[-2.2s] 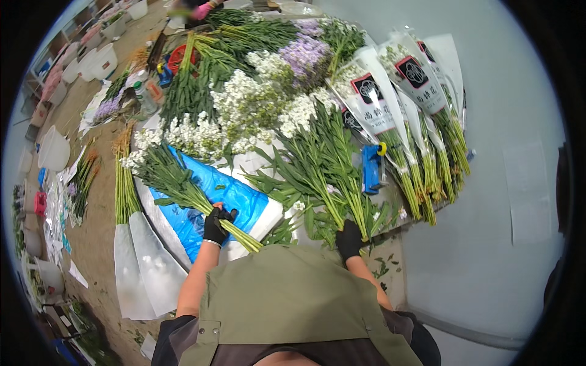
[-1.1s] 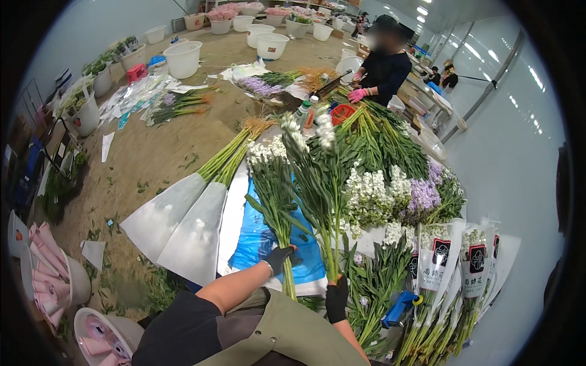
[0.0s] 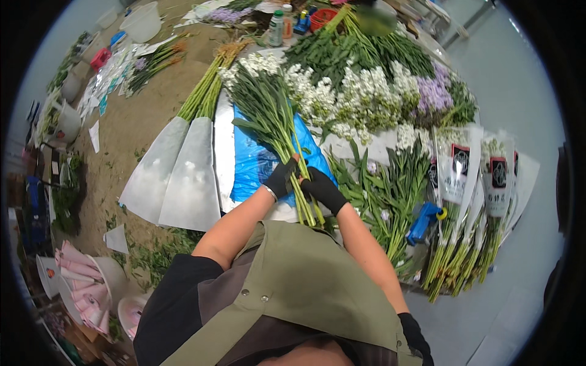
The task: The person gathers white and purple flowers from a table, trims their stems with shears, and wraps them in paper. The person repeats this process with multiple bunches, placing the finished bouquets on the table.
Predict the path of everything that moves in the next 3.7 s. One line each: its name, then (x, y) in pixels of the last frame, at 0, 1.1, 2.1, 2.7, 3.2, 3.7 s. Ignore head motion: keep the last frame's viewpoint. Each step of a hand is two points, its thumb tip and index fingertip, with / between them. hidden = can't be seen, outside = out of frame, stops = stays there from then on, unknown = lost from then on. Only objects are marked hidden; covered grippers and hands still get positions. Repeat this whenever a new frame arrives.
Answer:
bunch of white flowers: (272, 124) (290, 117) (287, 114) (286, 114) (282, 117) (286, 118)
left hand: (292, 156)/(302, 159) (283, 116)/(290, 127) (282, 119)/(289, 127) (283, 120)/(289, 129) (281, 125)/(286, 135) (284, 139)/(290, 141)
right hand: (301, 180)/(301, 178) (317, 166)/(309, 162) (298, 185)/(295, 185) (294, 184)/(290, 183) (285, 189)/(285, 190) (289, 201)/(285, 184)

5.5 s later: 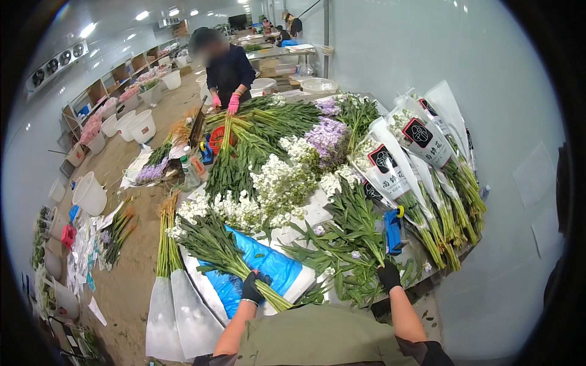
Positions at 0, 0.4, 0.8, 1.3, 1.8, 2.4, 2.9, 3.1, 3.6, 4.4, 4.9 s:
bunch of white flowers: (218, 249) (217, 250) (218, 249) (217, 250) (219, 252) (217, 250) (220, 248) (220, 247) (220, 249) (209, 238) (233, 265)
handful of white flower stems: (359, 215) (367, 203) (379, 219) (381, 171) (310, 175) (209, 218) hidden hidden hidden hidden hidden
left hand: (254, 272)/(254, 277) (255, 271)/(255, 276) (255, 271)/(254, 276) (256, 271)/(256, 273) (257, 271)/(259, 273) (255, 269)/(263, 270) (252, 270)/(262, 264) (257, 270)/(261, 265) (260, 270)/(261, 270) (250, 266)/(251, 260) (294, 291)/(302, 275)
right hand: (378, 267)/(383, 263) (381, 283)/(378, 284) (395, 287)/(396, 282) (396, 274)/(398, 269) (354, 261)/(352, 259) (275, 273)/(273, 269) (270, 288)/(275, 279) (271, 290)/(273, 278) (281, 281)/(279, 280) (278, 296)/(275, 281) (312, 290)/(306, 280)

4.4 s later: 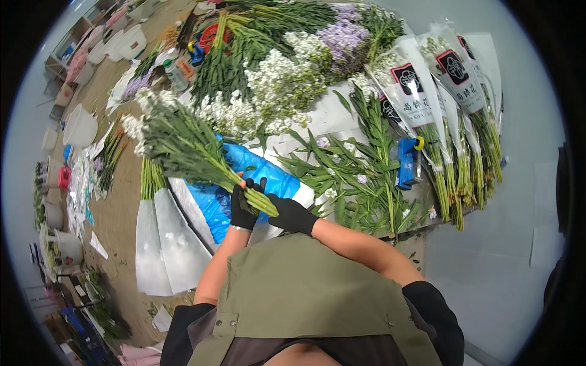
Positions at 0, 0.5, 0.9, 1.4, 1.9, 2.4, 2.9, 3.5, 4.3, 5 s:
bunch of white flowers: (190, 151) (219, 182) (227, 181) (226, 183) (223, 181) (222, 183) (224, 183) (227, 174) (214, 173) (218, 177)
left hand: (239, 183)/(241, 174) (289, 216)/(300, 199) (293, 205)/(292, 204) (293, 207)/(292, 205) (291, 207)/(291, 204) (292, 206)/(291, 204) (291, 205)/(290, 203) (283, 185)/(283, 175) (271, 178)/(269, 166) (274, 190)/(275, 176)
right hand: (270, 220)/(267, 202) (309, 214)/(303, 202) (312, 209)/(310, 207) (342, 148)/(343, 149) (328, 152)/(331, 150) (359, 171)/(362, 170) (373, 182)/(374, 183) (379, 194)/(376, 195) (353, 184)/(359, 182) (316, 159)/(313, 162)

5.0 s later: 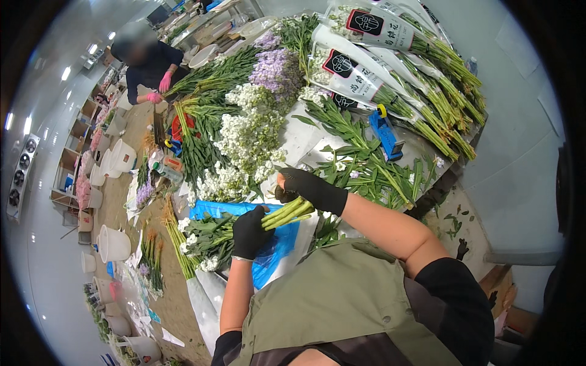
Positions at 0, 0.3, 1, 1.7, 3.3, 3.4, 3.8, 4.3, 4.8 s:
bunch of white flowers: (224, 234) (227, 234) (220, 232) (218, 234) (221, 229) (217, 228) (230, 228) (245, 232) (230, 235)
left hand: (273, 225)/(267, 213) (277, 223)/(271, 208) (272, 216)/(264, 204) (270, 212)/(262, 205) (267, 214)/(261, 208) (260, 207)/(251, 201) (271, 198)/(265, 193) (309, 217)/(309, 206) (271, 263)/(266, 260)
right hand: (281, 185)/(282, 188) (285, 189)/(287, 191) (312, 195)/(317, 192) (320, 197)/(323, 194) (285, 145)/(296, 154) (305, 174)/(307, 184) (317, 186)/(306, 186) (332, 234)/(324, 223) (254, 227)/(243, 188)

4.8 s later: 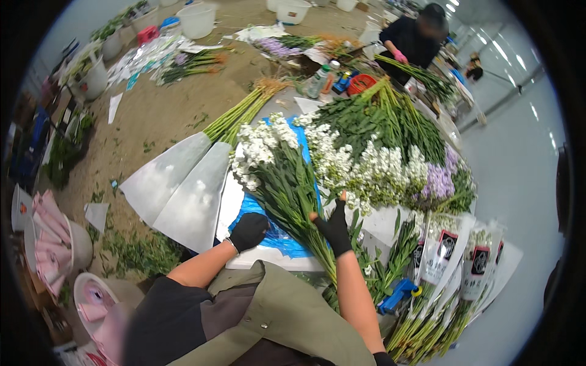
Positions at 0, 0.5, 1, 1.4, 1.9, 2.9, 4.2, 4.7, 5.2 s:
bunch of white flowers: (288, 188) (279, 178) (277, 179) (306, 184) (392, 217) (429, 291) (422, 308) (426, 311) (426, 324)
printed plastic flower sleeve: hidden hidden hidden hidden (295, 253) (297, 255) (281, 155) (322, 56) (300, 184)
left hand: (265, 234)/(267, 230) (264, 234)/(268, 225) (265, 235)/(269, 227) (267, 238)/(270, 232) (273, 259)/(286, 233) (268, 249)/(267, 247) (243, 80)/(252, 78) (343, 160)/(354, 155) (331, 216)/(330, 214)
right hand: (310, 217)/(343, 193) (274, 203)/(294, 168) (278, 204)/(293, 169) (304, 195)/(316, 169) (405, 222)/(406, 208) (419, 307)/(424, 298) (423, 324)/(428, 316) (429, 330)/(434, 322) (426, 336)/(432, 328)

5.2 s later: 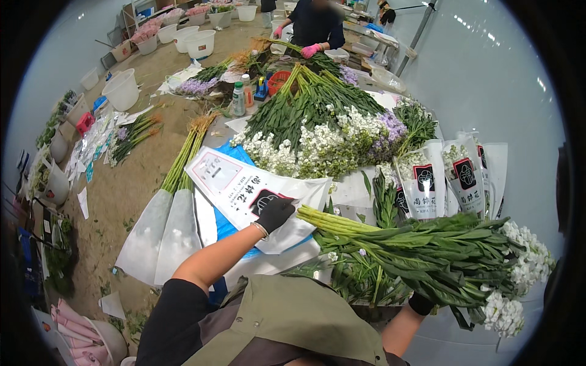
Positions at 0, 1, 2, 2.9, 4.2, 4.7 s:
bunch of white flowers: (440, 256) (481, 169) (447, 180) (409, 169) (452, 225) (459, 222)
printed plastic flower sleeve: (252, 194) (427, 210) (413, 229) (404, 227) (411, 245) (416, 243)
left hand: (293, 207)/(293, 207) (456, 139)/(453, 136) (406, 164)/(405, 164) (372, 172)/(377, 164) (446, 198)/(459, 189) (444, 166)/(443, 165)
right hand: (446, 266)/(448, 256) (454, 196)/(447, 182) (462, 220)/(466, 218) (456, 234)/(457, 234) (477, 260)/(478, 242) (505, 247)/(510, 234)

